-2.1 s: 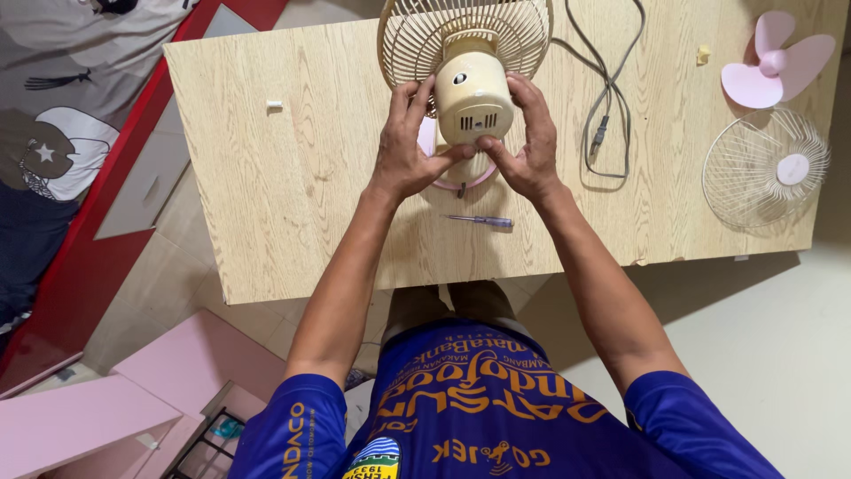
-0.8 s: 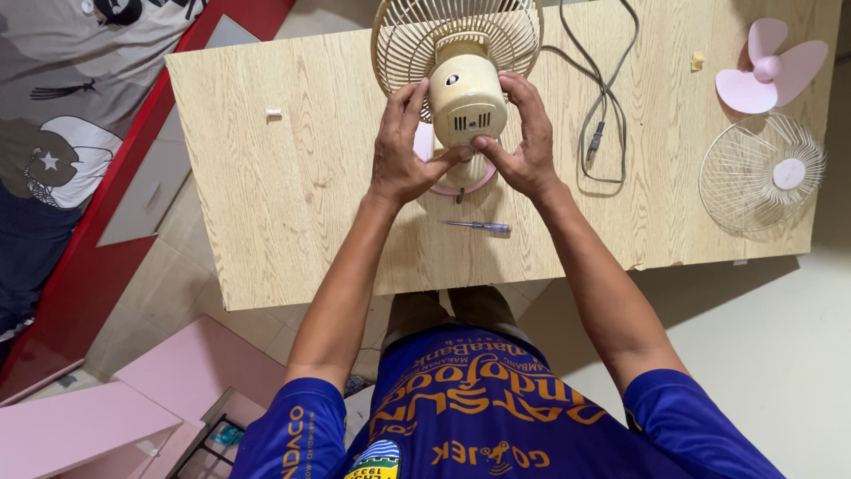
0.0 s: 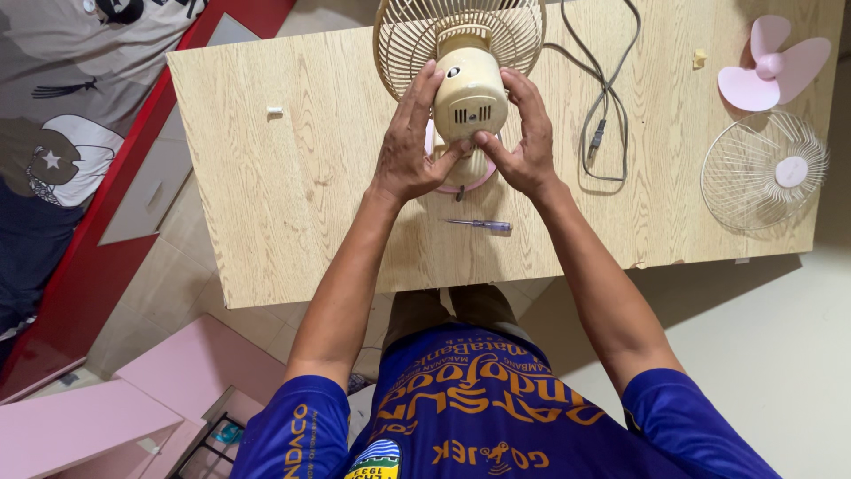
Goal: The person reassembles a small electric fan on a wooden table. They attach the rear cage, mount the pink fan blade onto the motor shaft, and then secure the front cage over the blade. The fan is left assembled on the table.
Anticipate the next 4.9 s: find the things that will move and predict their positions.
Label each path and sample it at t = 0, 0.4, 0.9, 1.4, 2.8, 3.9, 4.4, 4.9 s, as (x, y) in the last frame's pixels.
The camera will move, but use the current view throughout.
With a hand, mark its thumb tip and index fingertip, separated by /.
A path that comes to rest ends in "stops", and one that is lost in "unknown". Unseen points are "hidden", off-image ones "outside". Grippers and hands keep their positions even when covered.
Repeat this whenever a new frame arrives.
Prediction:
blue-handled screwdriver: (483, 224) (483, 224) (483, 224) (475, 221) (482, 157) (487, 162) stops
left hand: (474, 146)/(438, 69) (478, 150)/(446, 74) (474, 152)/(444, 78) (472, 152)/(445, 80) stops
right hand: (473, 136)/(500, 73) (476, 140)/(503, 78) (486, 203)/(489, 199) (492, 228)/(496, 225) (512, 200)/(514, 174) (513, 199)/(515, 176) (513, 200)/(515, 176) (503, 200)/(508, 177)

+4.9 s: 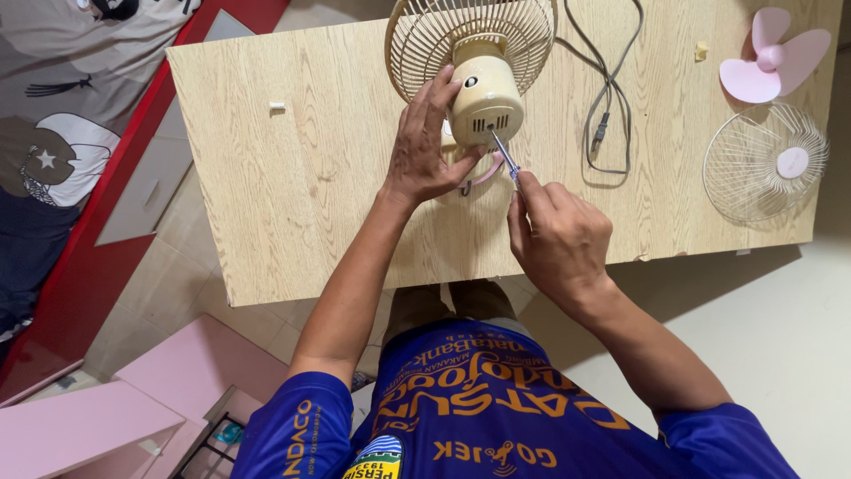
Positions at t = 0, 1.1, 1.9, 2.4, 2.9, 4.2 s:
right hand: (516, 197)/(522, 174) (513, 189)/(530, 190) (515, 189)/(533, 188) (514, 185)/(531, 188) (511, 188)/(530, 196) (517, 184)/(537, 195)

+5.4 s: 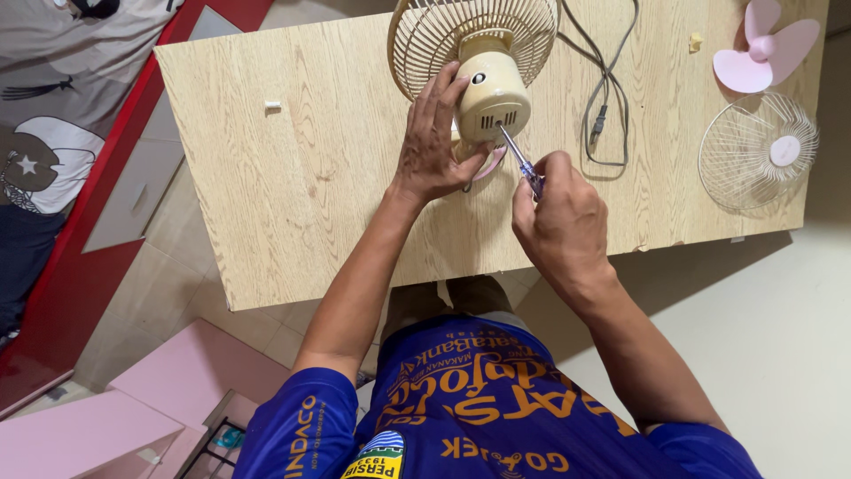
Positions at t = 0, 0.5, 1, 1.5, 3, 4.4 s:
right hand: (524, 181)/(541, 175) (523, 177)/(544, 165) (522, 176)/(539, 199) (518, 181)/(533, 187) (520, 190)/(530, 178) (519, 174)/(521, 171)

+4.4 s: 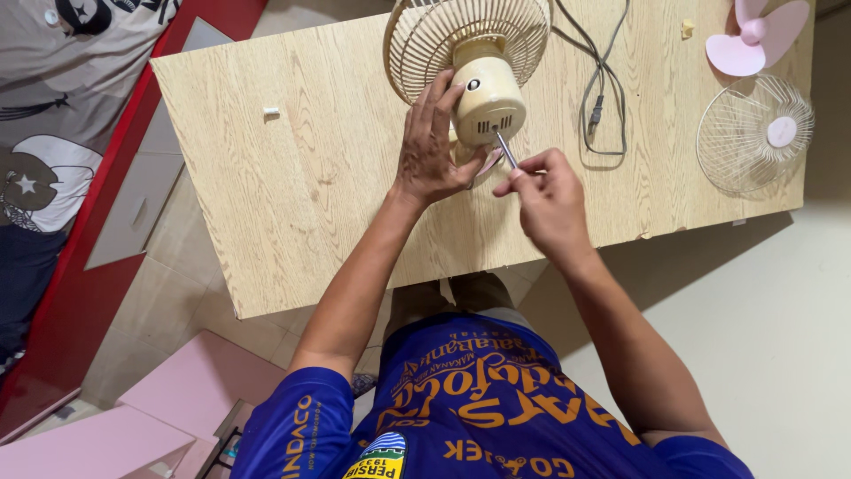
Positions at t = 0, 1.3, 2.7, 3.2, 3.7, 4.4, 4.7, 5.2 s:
blue-handled screwdriver: (513, 162) (519, 176) (514, 163) (508, 165) (513, 168) (508, 167) (511, 168) (517, 183)
right hand: (515, 169)/(517, 166) (527, 174)/(525, 174) (515, 177)/(525, 160) (516, 169)/(513, 167) (509, 181)/(516, 174) (509, 170)/(512, 170) (512, 169)/(514, 170) (521, 195)/(523, 185)

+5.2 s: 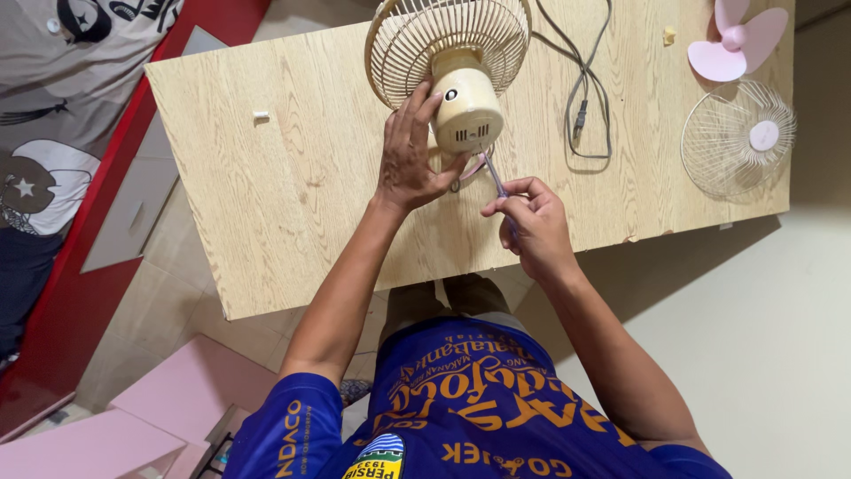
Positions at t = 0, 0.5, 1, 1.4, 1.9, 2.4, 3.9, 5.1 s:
blue-handled screwdriver: (499, 186) (482, 218) (481, 232) (469, 228) (467, 227) hidden hidden (479, 214)
left hand: (469, 156)/(436, 91) (463, 222)/(463, 206) (455, 240)/(461, 233) (450, 235)/(453, 230) (447, 236)/(445, 222) (388, 215)/(376, 199) (273, 155)/(264, 142) (464, 146)/(445, 108)
right hand: (502, 198)/(504, 189) (492, 225)/(488, 214) (496, 233)/(493, 226) (486, 229)/(477, 222) (482, 227)/(476, 214) (440, 208)/(433, 191) (294, 118)/(287, 115) (504, 102)/(509, 90)

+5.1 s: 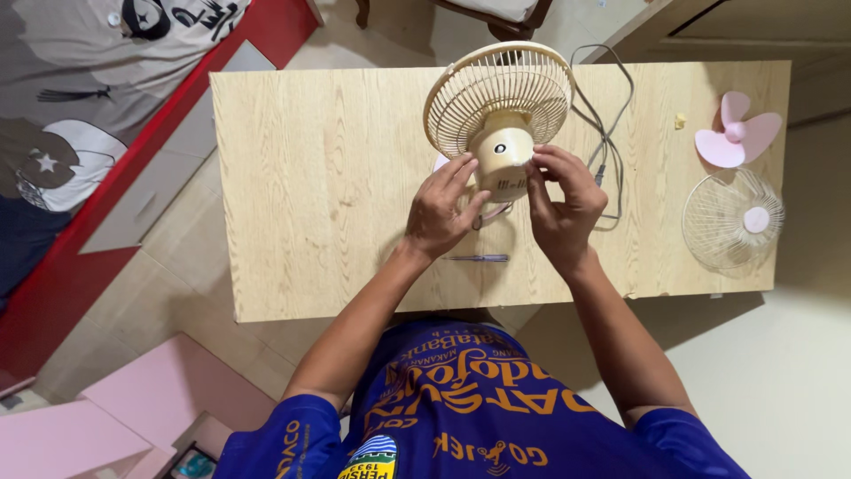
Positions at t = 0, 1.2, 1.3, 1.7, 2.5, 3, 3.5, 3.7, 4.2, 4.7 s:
small white oscillation knob: hidden (503, 137) (501, 138) (497, 143) (497, 140) (492, 143) (491, 145) (492, 143) (495, 154) (495, 154)
left hand: (485, 195)/(473, 159) (509, 192)/(493, 152) (510, 192)/(492, 151) (510, 193)/(493, 154) (508, 193)/(492, 155) (506, 193)/(493, 155) (503, 196)/(491, 155) (503, 196)/(491, 154) (500, 194)/(472, 150) (500, 206)/(481, 162)
right hand: (530, 164)/(536, 155) (507, 144)/(504, 137) (507, 143)/(504, 139) (507, 152)/(504, 144) (507, 147)/(502, 139) (507, 152)/(501, 147) (518, 162)/(499, 146) (521, 156)/(500, 143) (535, 151)/(532, 137) (521, 167)/(524, 142)

